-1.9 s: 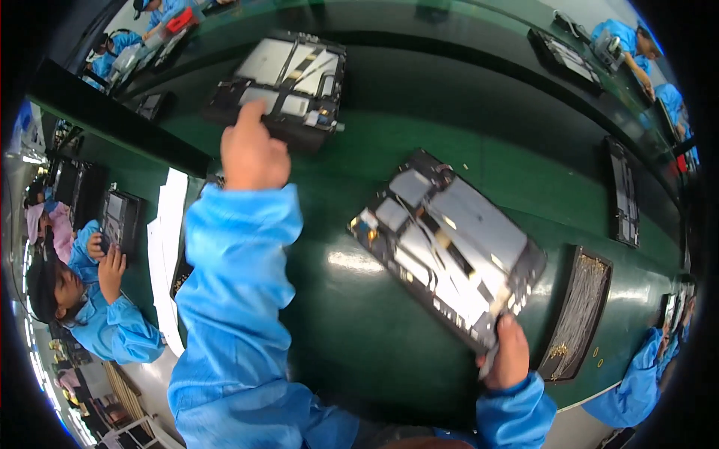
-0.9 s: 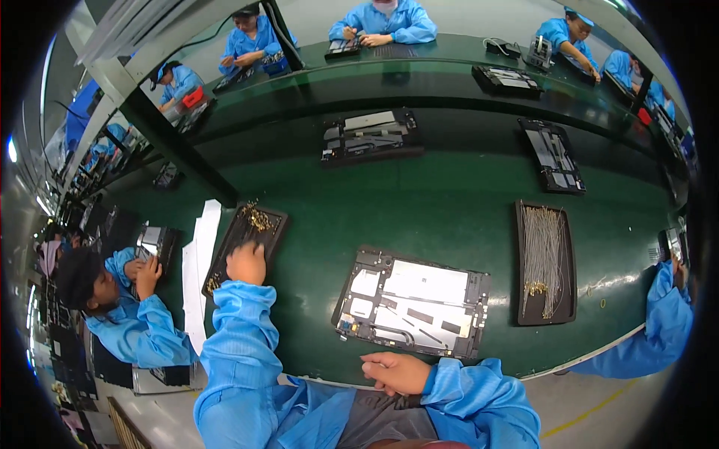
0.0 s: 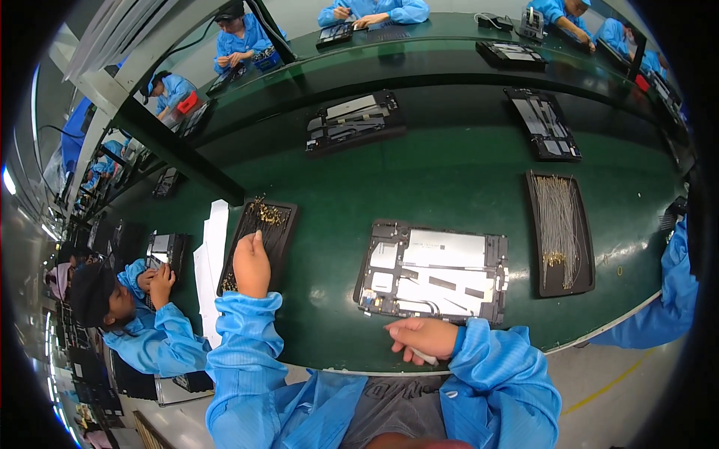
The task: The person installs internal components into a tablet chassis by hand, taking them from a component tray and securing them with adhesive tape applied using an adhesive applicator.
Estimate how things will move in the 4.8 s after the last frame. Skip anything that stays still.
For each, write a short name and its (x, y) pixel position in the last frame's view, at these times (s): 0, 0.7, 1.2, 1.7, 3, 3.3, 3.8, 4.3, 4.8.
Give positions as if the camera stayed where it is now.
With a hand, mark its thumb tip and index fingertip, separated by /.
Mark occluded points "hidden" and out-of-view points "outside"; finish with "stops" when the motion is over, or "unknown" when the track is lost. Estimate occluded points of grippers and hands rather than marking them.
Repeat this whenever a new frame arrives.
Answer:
white pen-shaped applicator: (422, 355) (431, 361) (438, 366) (436, 302) (418, 304) (437, 295) (438, 299) hidden hidden
thin black cable with gold ends: (257, 224) (380, 330) (335, 329) (341, 304) (338, 303) (351, 300) (382, 319) (396, 300) (419, 264)
left hand: (260, 235)/(257, 237) (370, 334)/(370, 325) (396, 345)/(402, 335) (399, 317)/(402, 307) (393, 321)/(395, 309) (356, 295)/(363, 300) (392, 332)/(393, 326) (387, 321)/(393, 317) (360, 311)/(377, 312)
right hand: (394, 333)/(387, 333) (410, 337)/(405, 342) (415, 342)/(413, 349) (457, 278)/(458, 263) (420, 286)/(421, 284) (453, 265)/(447, 260) (448, 261)/(442, 256) (394, 282)/(397, 274) (564, 252)/(566, 252)

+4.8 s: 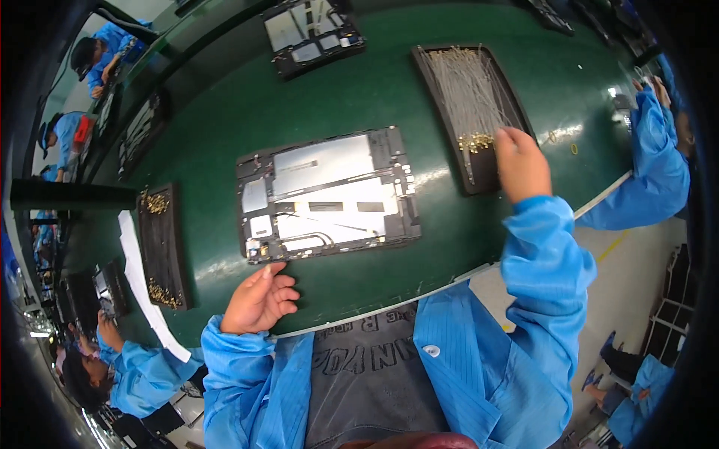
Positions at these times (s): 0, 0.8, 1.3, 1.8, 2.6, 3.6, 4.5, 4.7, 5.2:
open tablet chassis on foam pad: (326, 196) (326, 196) (326, 196) (326, 196) (326, 196) (326, 196) (329, 94) (338, 36) (282, 29)
open tablet chassis on foam pad: (312, 31) (312, 31) (312, 31) (312, 31) (312, 31) (312, 31) (312, 31) (191, 87) (181, 85)
white pen-shaped applicator: hidden hidden hidden hidden (420, 253) hidden (428, 173) (404, 103) (323, 220)
thin grey cable with gold ends: hidden (494, 130) (528, 131) (349, 277) (360, 248) (343, 230) hidden hidden hidden
left hand: (263, 271)/(283, 265) (239, 270)/(274, 270) (282, 267)/(300, 276) (344, 290)/(344, 270) (354, 259)/(355, 245) (350, 259)/(354, 245) (201, 137)/(214, 138) (190, 120)/(198, 117) (161, 129)/(178, 128)
right hand: (492, 131)/(497, 132) (498, 138)/(501, 145) (541, 145)/(534, 151) (355, 281)/(356, 283) (421, 207)/(416, 196) (367, 245)/(361, 238) (413, 109)/(407, 129) (387, 46)/(382, 70) (302, 234)/(298, 219)

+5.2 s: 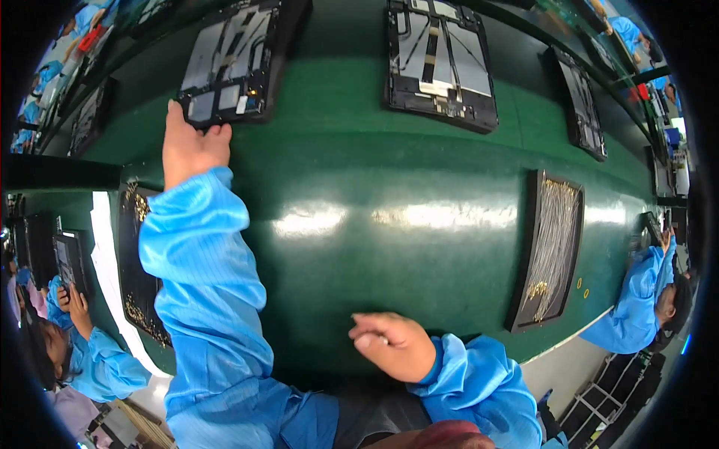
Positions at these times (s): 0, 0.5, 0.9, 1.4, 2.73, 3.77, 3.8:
open tablet chassis on foam pad: (234, 62) (239, 64) (384, 316) (374, 321) stops
white pen-shaped applicator: (382, 339) (383, 345) (366, 368) (347, 392) (394, 397) (372, 387) (370, 388)
thin black cable with gold ends: hidden hidden hidden (148, 261) (320, 380) (269, 372) (269, 371)
left hand: (174, 105)/(197, 106) (203, 112)/(222, 105) (290, 295)/(302, 288) (147, 269)/(134, 262) (307, 382)/(307, 386) (332, 376)/(337, 368) (332, 376)/(336, 367)
right hand: (356, 349)/(349, 323) (365, 345)/(363, 322) (331, 420)/(317, 399) (333, 406)/(324, 382) (384, 373)/(369, 362) (399, 387)/(396, 359) (396, 387)/(393, 361)

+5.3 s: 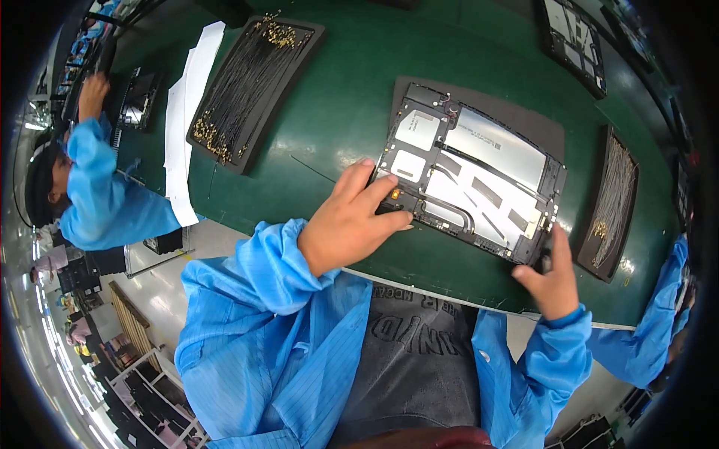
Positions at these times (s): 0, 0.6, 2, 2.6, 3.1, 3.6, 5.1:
open tablet chassis on foam pad: (472, 174) (471, 144) stops
white pen-shaped applicator: (546, 265) (558, 249) (470, 190) (472, 180) (466, 210) hidden (493, 296)
thin black cable with gold ends: (335, 181) (342, 175) (353, 179) (358, 163) (423, 182) (443, 116) (443, 116)
left hand: (394, 226)/(404, 214) (416, 192)/(421, 181) (423, 197)/(428, 185) (359, 151)/(365, 154) (406, 197)/(409, 211) (367, 167)/(386, 188) (464, 260)/(476, 248)
right hand: (522, 268)/(556, 224) (570, 210)/(586, 199) (488, 177)/(490, 155) (504, 138)/(490, 134) (444, 146)/(438, 134) (566, 185)/(566, 179) (495, 252)/(481, 254)

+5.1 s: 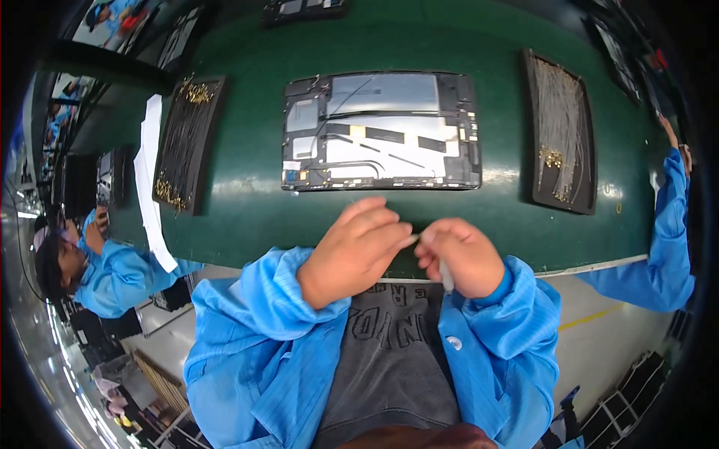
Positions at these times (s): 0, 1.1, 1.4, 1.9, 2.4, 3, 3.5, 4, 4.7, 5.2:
open tablet chassis on foam pad: (380, 131) (380, 131) (380, 131) (375, 127) outside stops
open tablet chassis on foam pad: (303, 9) (303, 9) (303, 9) (303, 9) (242, 1) outside (388, 155) stops
white pen-shaped applicator: (446, 275) (448, 178) (465, 190) (494, 211) (390, 176) (379, 159) (342, 270) (370, 239) (408, 238) (398, 257)
thin grey cable with gold ends: (417, 235) (417, 186) (406, 180) hidden hidden hidden hidden hidden hidden hidden
thin black cable with gold ends: hidden hidden hidden hidden hidden hidden hidden (185, 134) (304, 198) (261, 225)
left hand: (402, 245)/(408, 231) (401, 197)/(409, 182) (386, 189)/(391, 178) (284, 92)/(295, 113) (226, 24)/(237, 30) (229, 10)/(243, 7) (233, 117)/(222, 113) (177, 141)/(178, 142) (281, 213)/(276, 194) (341, 223)/(344, 210)
right hand: (433, 229)/(423, 235) (474, 162)/(467, 151) (428, 158)/(431, 151) (481, 144)/(467, 167) (366, 129)/(374, 134) (360, 159)/(362, 142) (324, 279)/(323, 260) (348, 243)/(349, 228) (388, 181)/(381, 186) (391, 197)/(384, 206)

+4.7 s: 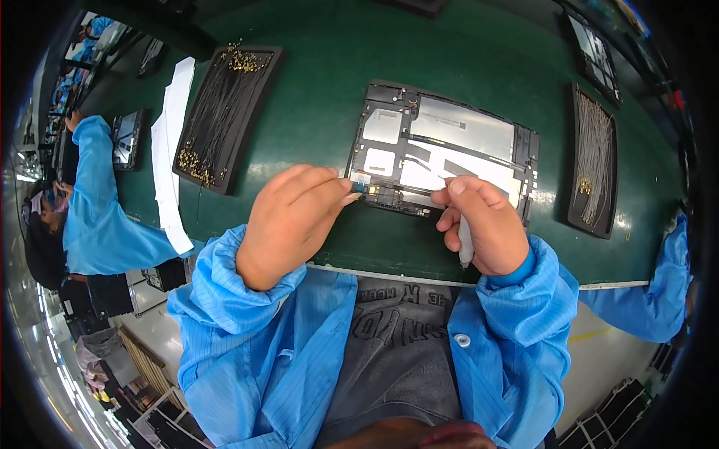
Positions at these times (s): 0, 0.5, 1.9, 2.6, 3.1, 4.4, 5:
white pen-shaped applicator: (465, 240) (450, 257) (454, 191) (418, 163) hidden hidden hidden
thin black cable with gold ends: (376, 189) (312, 211) (310, 175) (392, 191) (375, 186) (411, 137) (411, 137)
thin grey cable with gold ends: hidden hidden hidden hidden hidden (600, 194) (581, 230)
left hand: (342, 201)/(347, 180) (394, 219)/(401, 206) (321, 173)/(328, 171) (382, 239)/(388, 247) (364, 207)/(372, 221) (430, 275)/(422, 247) (430, 271)/(424, 242)
right hand: (457, 184)/(441, 187) (453, 199)/(440, 207) (487, 156)/(471, 149) (399, 167)/(398, 151) (409, 162)/(407, 162) (599, 212)/(595, 217) (575, 247)/(578, 246)

